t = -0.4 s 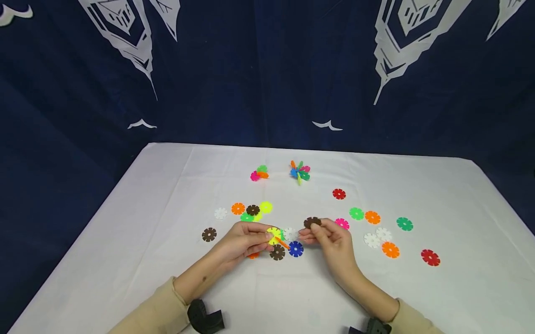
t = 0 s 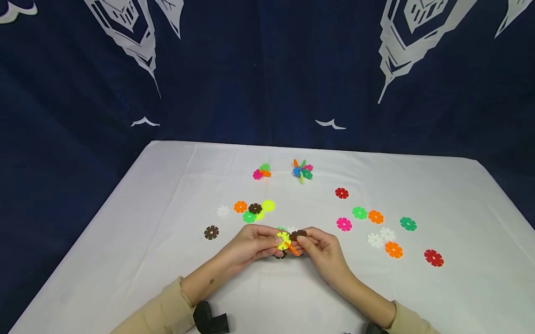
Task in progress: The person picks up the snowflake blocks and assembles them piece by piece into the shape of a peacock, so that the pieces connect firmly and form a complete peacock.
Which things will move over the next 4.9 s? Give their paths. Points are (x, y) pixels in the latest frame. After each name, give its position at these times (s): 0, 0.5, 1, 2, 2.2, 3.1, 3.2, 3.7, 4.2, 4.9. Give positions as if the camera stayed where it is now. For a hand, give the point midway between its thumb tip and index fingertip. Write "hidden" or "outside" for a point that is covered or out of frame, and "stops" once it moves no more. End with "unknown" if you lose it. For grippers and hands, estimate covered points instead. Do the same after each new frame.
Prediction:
yellow and orange snowflake block assembly: (284, 241) (284, 244) (285, 244) (282, 243) (285, 250) (281, 254) (281, 254) (287, 246) (286, 180) (282, 186)
brown snowflake block: (298, 237) (295, 239) (296, 240) (293, 244) (295, 255) (293, 259) (293, 261) (293, 211) (294, 176) (291, 180)
blue snowflake block: hidden hidden hidden (306, 230) (297, 238) (293, 247) (293, 248) (297, 237) (288, 171) (285, 176)
left hand: (289, 239) (290, 241) (292, 240) (286, 242) (290, 249) (288, 250) (288, 251) (291, 241) (289, 179) (289, 216)
right hand: (300, 239) (297, 245) (297, 244) (312, 230) (306, 236) (301, 248) (300, 250) (307, 235) (345, 219) (351, 228)

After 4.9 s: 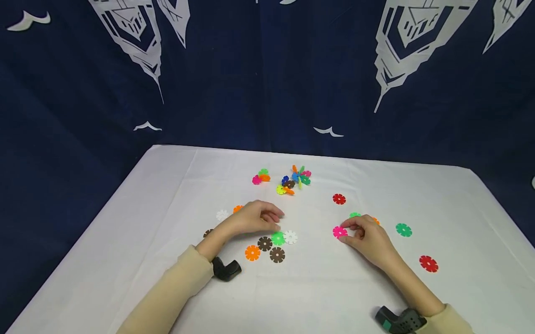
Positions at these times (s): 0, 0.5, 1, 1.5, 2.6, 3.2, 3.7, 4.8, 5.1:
light green snowflake block: (278, 238) (275, 235) (286, 236) (294, 248) (293, 250) (277, 228) (284, 238) (286, 244) (285, 246)
pink snowflake block: (340, 232) (338, 234) (323, 237) (311, 244) (304, 247) (279, 215) (288, 226) (291, 233) (290, 234)
left hand: (287, 220) (284, 237) (291, 232) (300, 245) (298, 246) (281, 229) (288, 239) (288, 243) (287, 243)
right hand: (348, 233) (344, 234) (329, 238) (316, 246) (308, 252) (297, 239) (307, 237) (305, 240) (303, 244)

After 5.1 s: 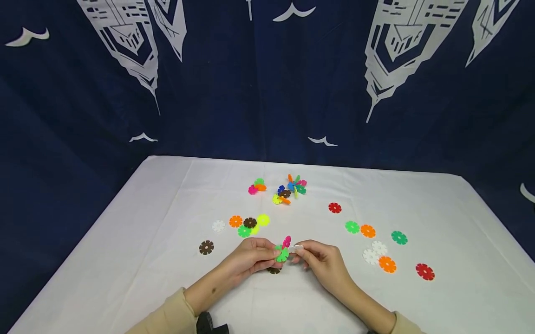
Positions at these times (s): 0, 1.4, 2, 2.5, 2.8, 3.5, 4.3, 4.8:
light green snowflake block: (282, 254) (275, 240) (276, 242) (282, 247) (284, 250) (283, 248) (284, 252) (286, 251)
pink snowflake block: (287, 242) (275, 227) (276, 228) (280, 234) (282, 236) (282, 235) (283, 239) (286, 238)
white snowflake block: (295, 249) (284, 233) (285, 233) (290, 238) (292, 239) (291, 238) (293, 243) (295, 243)
orange snowflake block: (368, 231) hidden (363, 229) (301, 246) (299, 247) stops
left hand: (285, 252) (280, 242) (280, 242) (286, 248) (287, 249) (287, 249) (287, 252) (290, 252)

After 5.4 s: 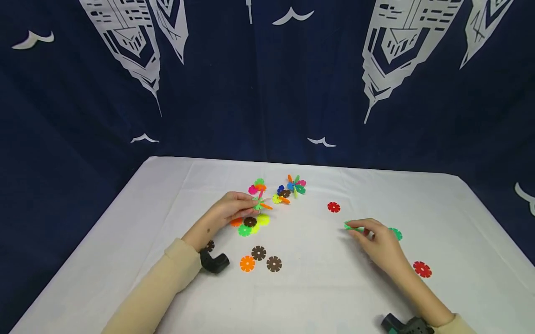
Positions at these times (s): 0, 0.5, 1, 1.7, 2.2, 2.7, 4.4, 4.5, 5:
orange snowflake block: (237, 222) (237, 222) (236, 220) (232, 210) (257, 238) (269, 248) (281, 251) stops
white snowflake block: hidden hidden hidden (377, 249) (378, 252) (380, 250) (293, 253) (292, 253) (293, 260)
left hand: (265, 203) (260, 200) (243, 221) (238, 214) (263, 239) (277, 248) (287, 251) stops
right hand: (353, 230) (369, 237) (369, 245) (373, 256) (378, 255) (383, 250) (367, 252) (390, 256) (398, 260)

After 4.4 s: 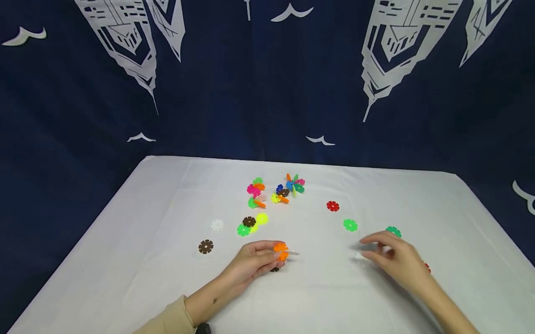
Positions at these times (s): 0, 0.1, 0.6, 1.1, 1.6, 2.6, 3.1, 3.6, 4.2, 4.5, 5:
orange snowflake block: (281, 251) (281, 251) (283, 254) (283, 256) (284, 258) (284, 262) (284, 263) (278, 252) (280, 255) (282, 259) (284, 261)
white snowflake block: (293, 253) (292, 253) (293, 261) (294, 262) (291, 267) (292, 271) (290, 273) (283, 263) (282, 268) (284, 271) (287, 274)
orange snowflake block: (392, 263) (392, 263) (395, 261) (401, 267) (348, 249) (299, 258) (296, 264) (290, 256) (291, 263) (294, 267) (295, 269)
light green snowflake block: (350, 225) (350, 225) (350, 225) (350, 225) (350, 225) (350, 225) (350, 225) (344, 227) (336, 230) (307, 247) (297, 256)
right hand: (367, 251) (390, 255) (397, 259) (400, 265) (354, 249) (305, 262) (301, 269) unknown

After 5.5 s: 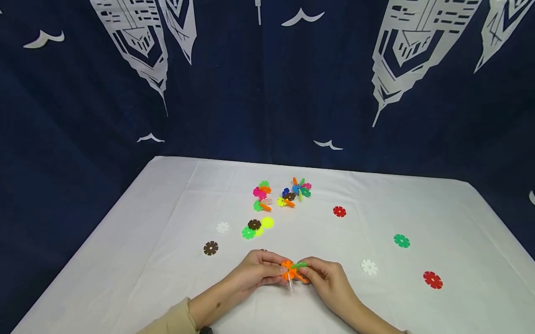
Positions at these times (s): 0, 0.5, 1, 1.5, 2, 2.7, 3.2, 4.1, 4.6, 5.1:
orange snowflake block: (288, 270) (293, 248) (301, 221) (296, 223) stops
white snowflake block: (291, 283) (301, 258) (309, 228) stops
orange snowflake block: (302, 278) (306, 251) (311, 220) (307, 220) stops
light green snowflake block: (299, 265) (303, 241) (307, 213) (302, 213) stops
orange snowflake block: hidden hidden (252, 266) (252, 266) (248, 264) (297, 266) (296, 269) (295, 270) (290, 262) (291, 264)
white snowflake block: (369, 267) (369, 266) (369, 265) (369, 265) (370, 264) (320, 265) (313, 270) (307, 273) (301, 269) (300, 274)
left hand: (295, 265) (296, 245) (303, 218) (268, 251) (253, 264) (303, 263) (302, 267) (302, 268) (296, 263) (296, 265)
right hand: (302, 269) (333, 252) (362, 256) (371, 265) (374, 265) (327, 267) (318, 272) (316, 270) (414, 241) (401, 239)

